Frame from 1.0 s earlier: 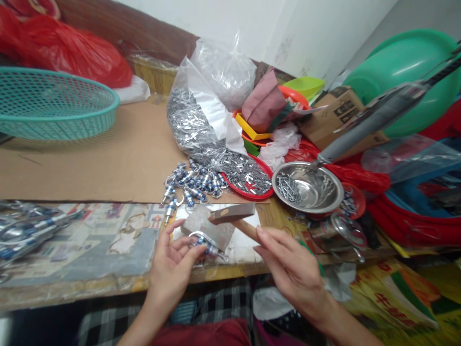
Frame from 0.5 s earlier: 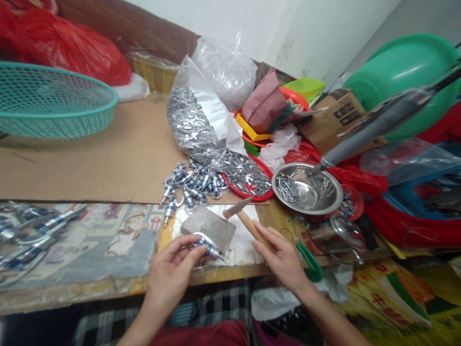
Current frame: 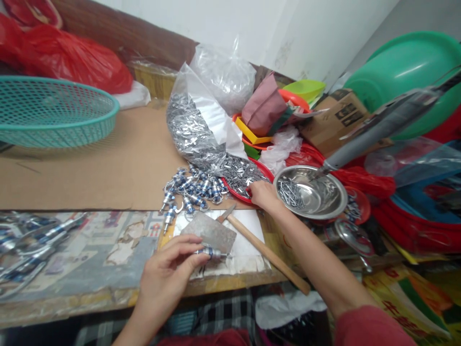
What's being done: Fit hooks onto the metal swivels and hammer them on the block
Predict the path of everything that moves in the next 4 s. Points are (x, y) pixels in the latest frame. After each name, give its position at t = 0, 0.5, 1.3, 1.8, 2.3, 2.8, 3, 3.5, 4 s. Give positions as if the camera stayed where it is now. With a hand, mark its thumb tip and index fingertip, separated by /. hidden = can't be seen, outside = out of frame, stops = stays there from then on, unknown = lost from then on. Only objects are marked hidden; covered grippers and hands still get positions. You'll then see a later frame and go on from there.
blue and silver metal swivel with hook: (210, 252) (205, 252) (207, 258) (204, 261) (209, 262) (205, 261) (207, 260) (206, 256) (205, 255)
left hand: (203, 252)/(205, 254) (203, 251)/(197, 231) (203, 263)/(209, 260) (201, 264)/(208, 258) (202, 261)/(206, 260) (208, 267)/(200, 239) (206, 261)/(193, 234) (209, 257)/(189, 240) (206, 259)/(186, 243)
right hand: (253, 193)/(248, 191) (211, 241)/(209, 245) (216, 261)/(209, 258) (213, 258)/(208, 270) (226, 280)/(204, 277) (214, 266)/(209, 259) (251, 198)/(244, 196) (251, 189)/(245, 184) (249, 189)/(244, 185)

